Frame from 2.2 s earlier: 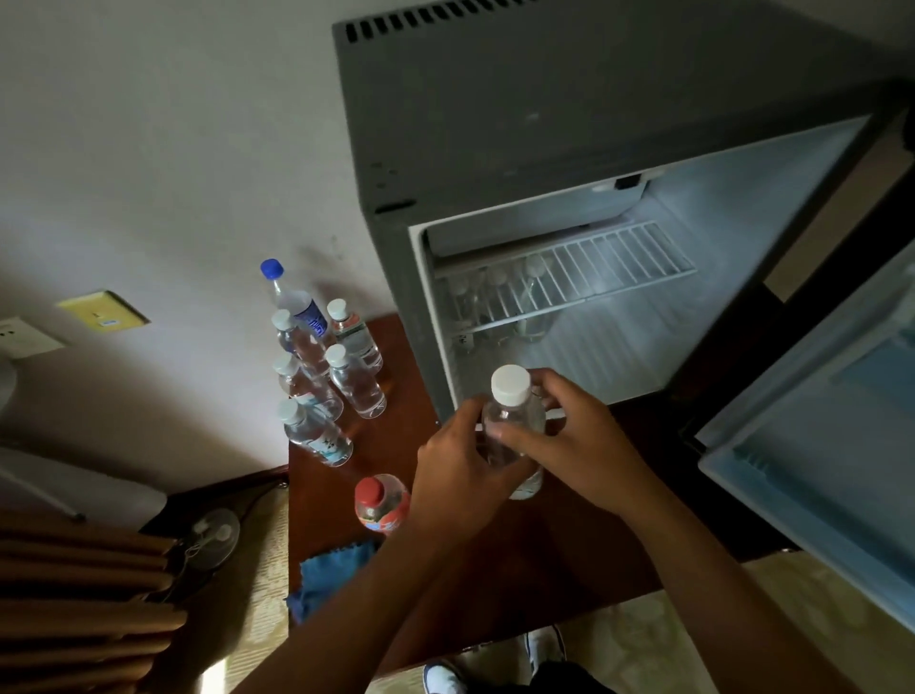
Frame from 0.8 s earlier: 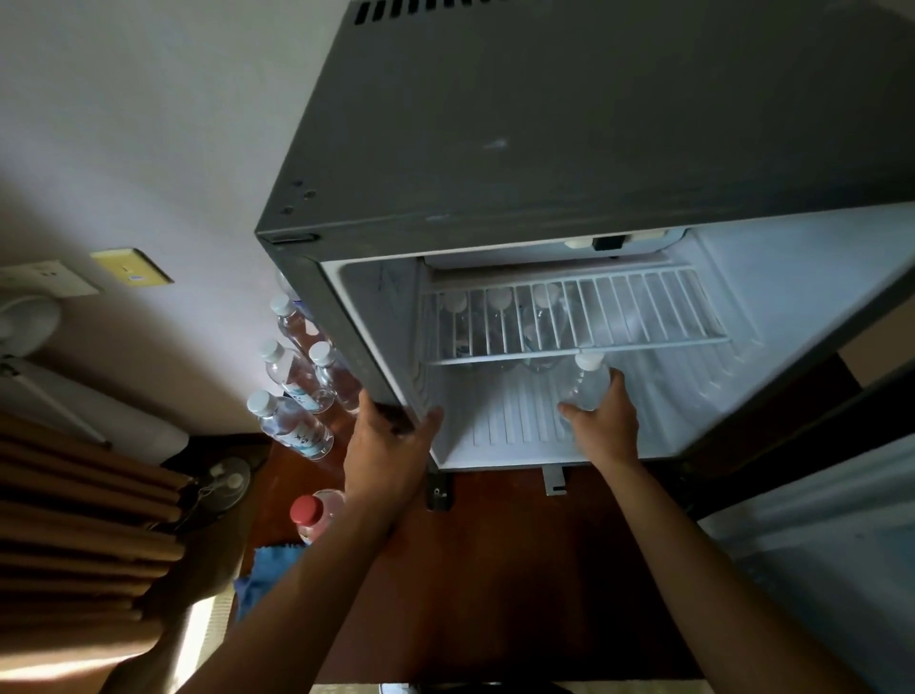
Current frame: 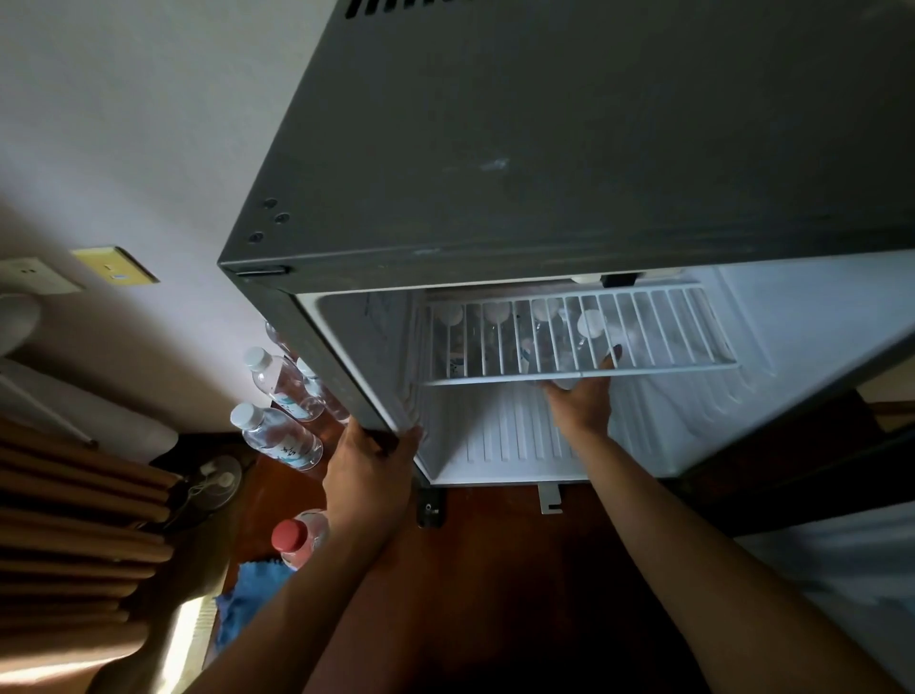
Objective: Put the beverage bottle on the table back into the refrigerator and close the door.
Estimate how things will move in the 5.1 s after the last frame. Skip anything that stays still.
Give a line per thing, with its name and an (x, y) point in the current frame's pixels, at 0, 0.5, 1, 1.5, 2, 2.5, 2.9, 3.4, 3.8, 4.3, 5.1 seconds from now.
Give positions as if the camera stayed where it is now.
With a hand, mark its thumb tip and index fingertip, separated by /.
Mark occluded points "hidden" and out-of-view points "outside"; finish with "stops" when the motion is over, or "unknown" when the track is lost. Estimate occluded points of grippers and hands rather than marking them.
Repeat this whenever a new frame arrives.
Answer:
clear water bottle with white cap: (279, 436) (279, 436) (279, 436) (279, 436) (279, 436) (279, 436) (280, 433) (288, 432) (277, 427) (401, 480) (545, 498)
left hand: (418, 425)/(389, 425) (418, 426)/(389, 425) (419, 426)/(392, 419) (394, 457)/(390, 436) (222, 436)/(226, 434) (228, 460)/(226, 428) (262, 453)/(263, 416) (276, 449)/(277, 409) (254, 457)/(270, 401) (379, 542)/(389, 462) (535, 570)/(538, 483)

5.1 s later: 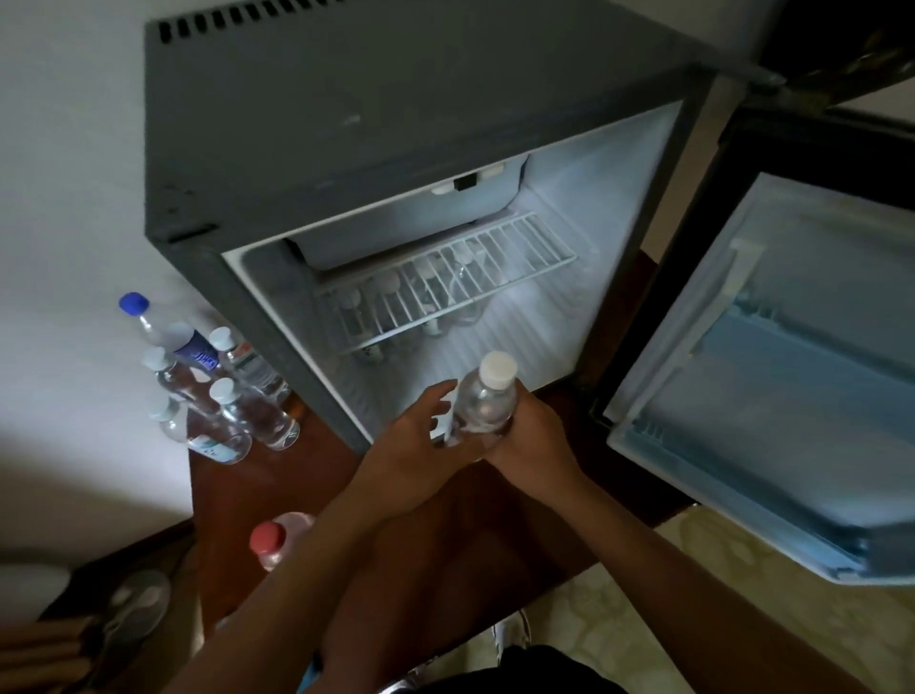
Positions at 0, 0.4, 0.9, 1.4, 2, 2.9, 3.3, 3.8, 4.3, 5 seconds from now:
clear water bottle with white cap: (479, 403) (498, 368) (508, 332) (500, 282) (498, 272) stops
clear water bottle with white cap: (257, 415) (257, 415) (257, 415) (257, 415) (257, 415) (257, 415) (257, 415) (257, 415) (252, 417) (280, 425)
left hand: (489, 443)/(468, 384) (408, 424)/(379, 390) (392, 413)/(346, 371) (382, 411)/(347, 372) (376, 408)/(346, 368) (384, 415)/(350, 371) (366, 422)/(360, 400) (205, 452)/(216, 436) (159, 474)/(169, 469) (184, 491)/(195, 481)
right hand: (460, 428)/(475, 397) (475, 392)/(493, 363) (488, 353)/(513, 332) (487, 309)/(517, 287) (499, 299)/(517, 284) (486, 297)/(504, 283) (452, 372)/(441, 369) (267, 458)/(266, 467) (182, 421)/(187, 389) (217, 431)/(224, 405)

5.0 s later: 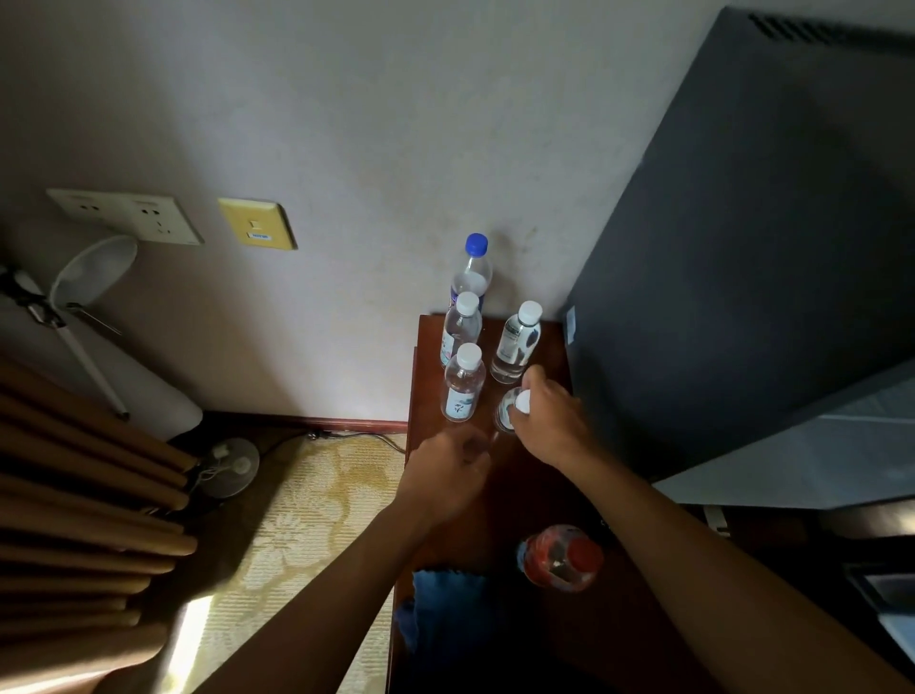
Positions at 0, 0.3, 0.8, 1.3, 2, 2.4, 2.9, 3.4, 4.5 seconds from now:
clear water bottle with white cap: (515, 409) (530, 435) (617, 467) (760, 527) (852, 552) (772, 509) (732, 472) (722, 443) (776, 422)
left hand: (485, 453)/(491, 446) (500, 487)/(507, 473) (646, 508)/(612, 419) (819, 579)/(758, 494) (903, 588)/(817, 506) (749, 516)/(719, 472) (787, 507)/(765, 474) (741, 492)/(763, 505) (753, 499)/(758, 507)
right hand: (512, 404)/(525, 381) (528, 428)/(542, 410) (627, 468)/(658, 445) (849, 561)/(825, 489) (780, 570)/(800, 525) (715, 528)/(734, 480) (675, 494)/(686, 454) (655, 470)/(666, 426) (682, 462)/(687, 476)

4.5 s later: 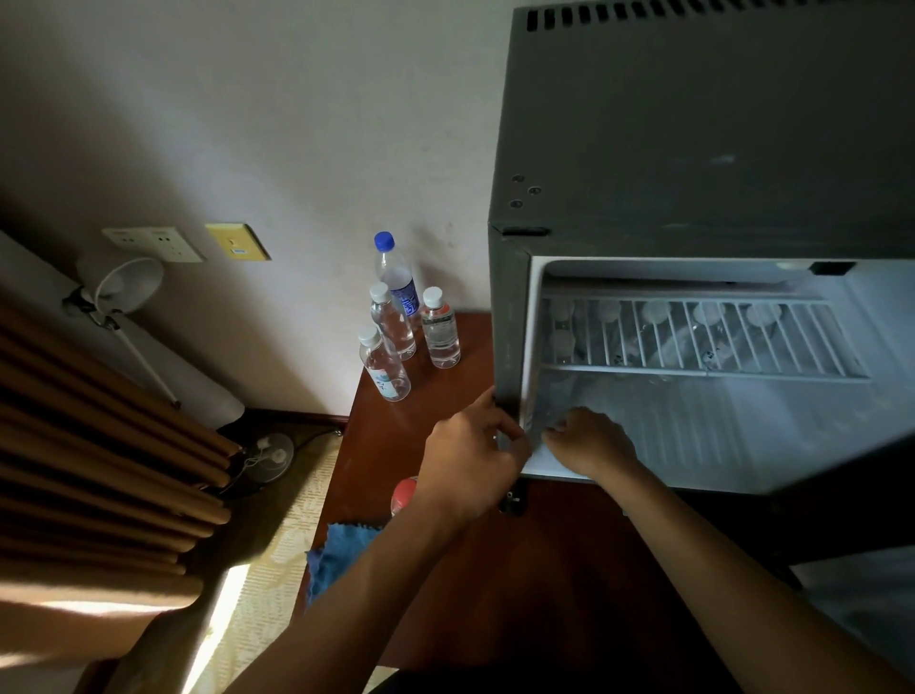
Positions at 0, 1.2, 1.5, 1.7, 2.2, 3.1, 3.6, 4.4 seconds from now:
clear water bottle with white cap: (383, 363) (383, 363) (382, 363) (386, 368) (379, 365) (448, 407) (570, 446) (624, 440)
left hand: (526, 438)/(529, 446) (352, 381)/(354, 373) (349, 382)/(347, 373) (350, 380)/(348, 370) (359, 383)/(347, 353) (447, 441)/(445, 379) (577, 492)/(571, 420) (624, 465)/(595, 413)
right hand: (546, 426)/(557, 442) (368, 347)/(378, 320) (355, 336)/(363, 306) (354, 346)/(365, 326) (355, 342)/(367, 332) (417, 380)/(442, 358) (560, 432)/(582, 394) (590, 468)/(626, 430)

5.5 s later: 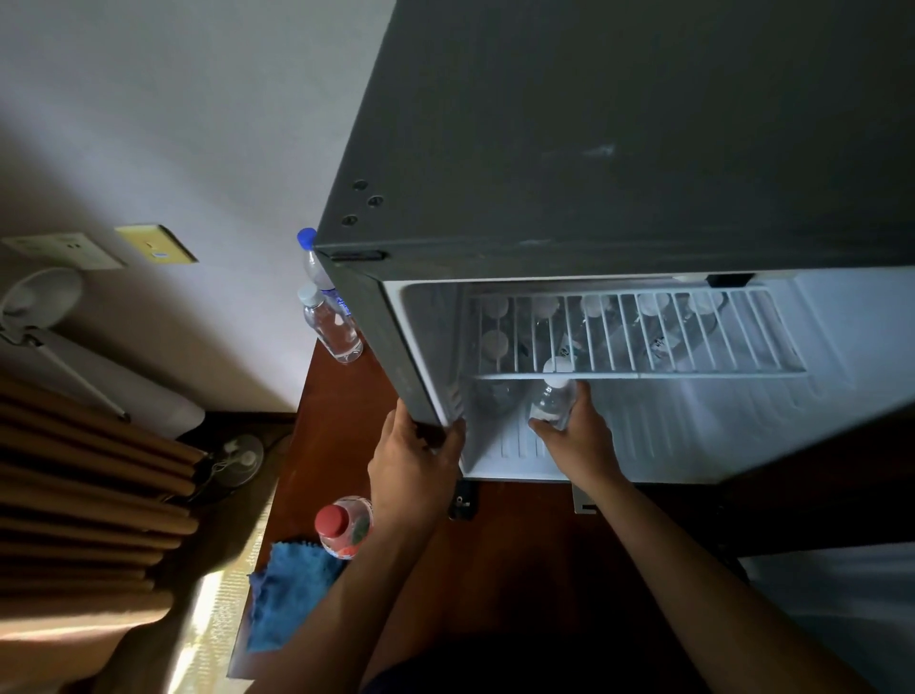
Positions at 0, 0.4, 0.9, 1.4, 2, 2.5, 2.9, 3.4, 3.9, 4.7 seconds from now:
clear water bottle with white cap: (552, 398) (545, 370) stops
clear water bottle with white cap: (379, 327) (379, 327) (379, 327) (379, 327) (379, 327) (379, 327) (378, 327) (379, 354) (341, 391) (400, 459)
left hand: (459, 420)/(434, 412) (459, 424)/(435, 415) (456, 434)/(438, 399) (374, 433)/(377, 418) (275, 401)/(276, 390) (303, 369)/(305, 348) (314, 373)/(319, 354) (327, 386)/(329, 363) (320, 426)/(313, 367) (380, 513)/(404, 431)
right hand: (531, 422)/(556, 386) (528, 397)/(546, 389) (536, 434)/(565, 389) (419, 473)/(414, 486) (314, 379)/(310, 386) (340, 327)/(352, 302) (347, 313)/(378, 299) (359, 336)/(379, 327) (321, 372)/(339, 357) (354, 449)/(382, 422)

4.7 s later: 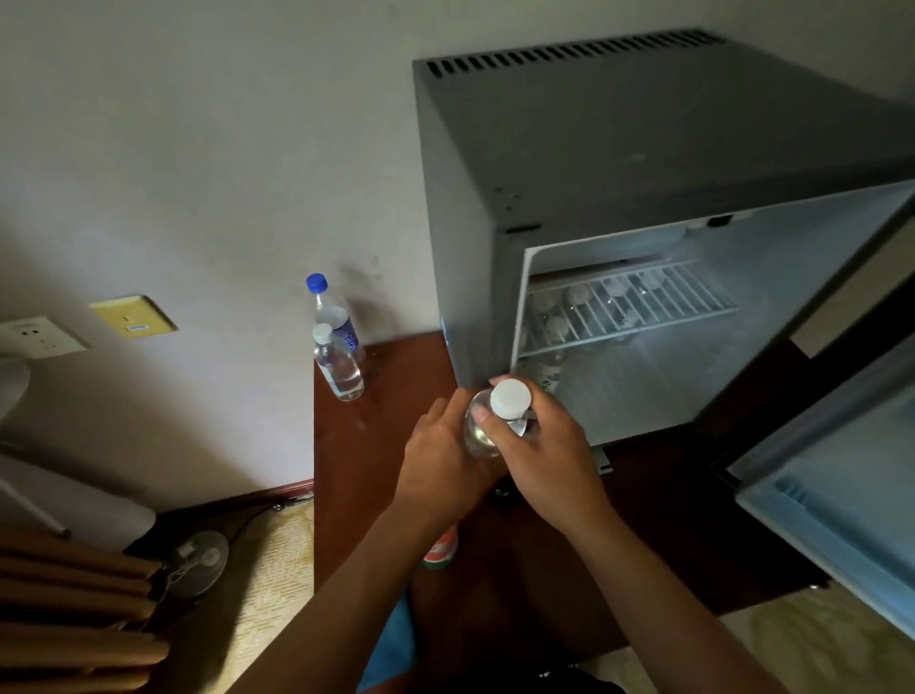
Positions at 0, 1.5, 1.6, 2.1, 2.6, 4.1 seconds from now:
clear water bottle with white cap: (496, 421) (630, 378) (628, 377) (616, 368) (594, 341) (593, 346)
left hand: (510, 452)/(492, 398) (590, 414)/(572, 388) (590, 414)/(573, 389) (585, 414)/(570, 392) (566, 408)/(549, 388) (422, 430)/(425, 419)
right hand: (477, 406)/(488, 384) (602, 374)/(608, 364) (597, 383)/(608, 361) (588, 393)/(602, 354) (567, 360)/(588, 322) (455, 447)/(453, 454)

